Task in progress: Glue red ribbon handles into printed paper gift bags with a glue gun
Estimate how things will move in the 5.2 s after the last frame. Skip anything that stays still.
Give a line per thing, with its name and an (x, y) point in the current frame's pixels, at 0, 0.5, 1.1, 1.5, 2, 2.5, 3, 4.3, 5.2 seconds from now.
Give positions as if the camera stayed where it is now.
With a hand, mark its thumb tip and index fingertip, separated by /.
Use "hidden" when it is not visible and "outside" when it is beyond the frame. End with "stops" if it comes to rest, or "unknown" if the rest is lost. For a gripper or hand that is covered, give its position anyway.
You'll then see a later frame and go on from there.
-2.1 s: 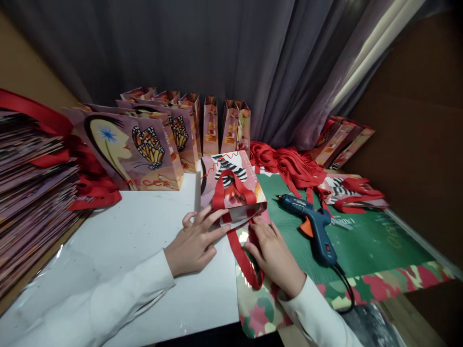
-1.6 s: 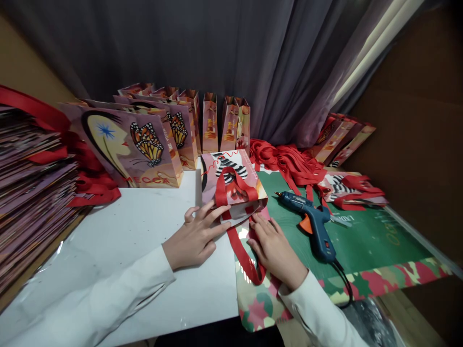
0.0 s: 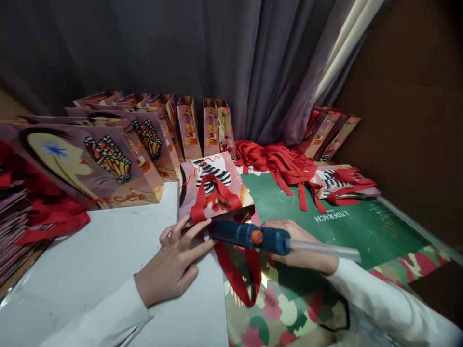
blue hot glue gun: (257, 237) (245, 227) (248, 226) (256, 224) (251, 228) (233, 236) (270, 239) (243, 228) (256, 225)
left hand: (190, 260)/(216, 243) (187, 263)/(215, 245) (185, 264)/(215, 244) (189, 263)/(217, 243) (188, 269)/(217, 242) (189, 271)/(220, 242) stops
right hand: (274, 252)/(266, 247) (256, 243)/(255, 237) (258, 241)/(258, 236) (271, 239)/(270, 236) (275, 238)/(274, 237) (266, 238)/(260, 237) (296, 259)/(292, 258) (258, 245)/(254, 238) (270, 242)/(267, 233)

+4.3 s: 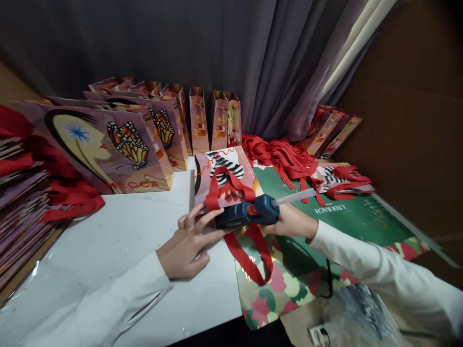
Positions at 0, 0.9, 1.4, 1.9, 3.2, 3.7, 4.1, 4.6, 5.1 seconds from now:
blue hot glue gun: (253, 212) (265, 211) (279, 208) (271, 209) (289, 211) (258, 218) (248, 218) (283, 214) (278, 215)
left hand: (201, 251)/(227, 233) (203, 251)/(232, 229) (207, 252)/(226, 236) stops
right hand: (266, 229)/(262, 222) (276, 226)/(273, 218) (292, 219)/(291, 217) (294, 214)/(296, 213) (298, 229)/(299, 222) (285, 226)/(287, 230) (276, 216)/(277, 219) (298, 227)/(299, 222) (287, 233)/(288, 223)

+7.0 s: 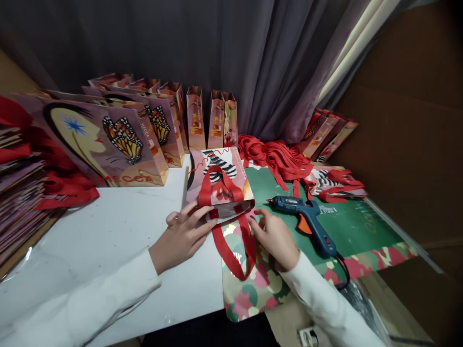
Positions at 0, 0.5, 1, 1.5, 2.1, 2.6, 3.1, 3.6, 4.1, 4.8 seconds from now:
left hand: (205, 229)/(217, 223) (205, 229)/(217, 222) (205, 229)/(217, 223) (203, 228)/(216, 221) (202, 224)/(212, 218) (201, 209)/(201, 206) (228, 228)/(225, 209) (227, 214)/(234, 203) stops
right hand: (251, 218)/(252, 218) (344, 196)/(340, 203) (247, 195)/(244, 196) (235, 200)/(235, 208) (237, 199)/(234, 202) (232, 193)/(241, 203) (234, 191)/(241, 202) (234, 186)/(241, 197) (236, 186)/(238, 192) (236, 201)/(237, 203)

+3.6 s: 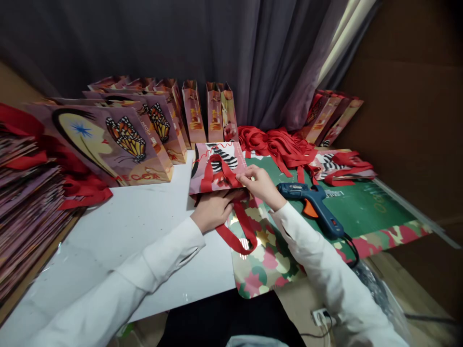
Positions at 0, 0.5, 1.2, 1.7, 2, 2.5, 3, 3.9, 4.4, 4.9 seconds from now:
left hand: (233, 203)/(239, 193) (234, 204)/(244, 191) (233, 205)/(241, 193) (233, 205)/(239, 196) (234, 205)/(241, 194) (234, 204)/(242, 191) (234, 204)/(238, 189) (228, 209)/(224, 191) (225, 208)/(227, 192) (222, 212)/(213, 198)
right hand: (237, 176)/(244, 185) (239, 176)/(241, 181) (239, 189)/(241, 192) (244, 191)/(240, 192) (250, 189)/(243, 185) (276, 191)/(271, 202) (242, 202)/(242, 202) (238, 204)/(233, 198) (248, 199)/(246, 201) (248, 202)/(244, 197)

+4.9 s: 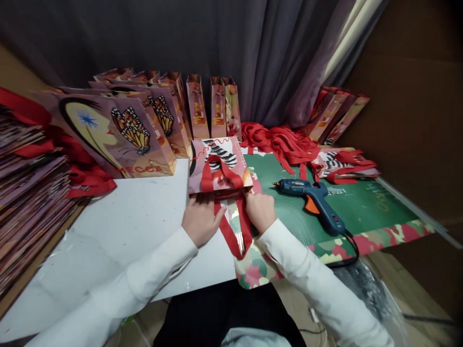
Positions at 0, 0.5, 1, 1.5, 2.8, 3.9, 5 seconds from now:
pink zebra-print gift bag with red handles: (219, 168) (229, 169) (231, 167) (232, 166) (224, 165) stops
left hand: (223, 206)/(215, 193) (238, 186)/(231, 186) (247, 172)/(241, 176) (248, 168)/(245, 173) (242, 156)/(243, 162) stops
right hand: (250, 197)/(246, 192) (256, 191)/(251, 189) (254, 182)/(250, 180) (248, 175)/(250, 178) (250, 172)/(245, 168) (251, 172)/(244, 168) (246, 174)/(240, 171)

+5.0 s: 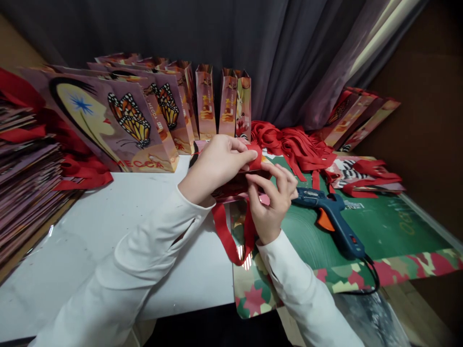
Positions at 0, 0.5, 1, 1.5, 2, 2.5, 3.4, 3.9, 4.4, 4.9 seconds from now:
left hand: (256, 157)/(255, 166) (252, 157)/(250, 166) (253, 177)/(243, 183) (267, 175)/(269, 179) (284, 183)/(287, 190) (282, 179)/(283, 186) (276, 179)/(279, 188) (275, 173)/(275, 183) (312, 197)/(300, 201) (314, 193)/(329, 195)
right hand: (256, 181)/(248, 177) (275, 179)/(269, 174) (316, 178)/(310, 190) (340, 185)/(312, 183) (322, 208)/(320, 204) (315, 202)/(318, 192) (318, 188)/(312, 191) (341, 186)/(307, 178) (348, 195)/(298, 189) (257, 285)/(258, 227)

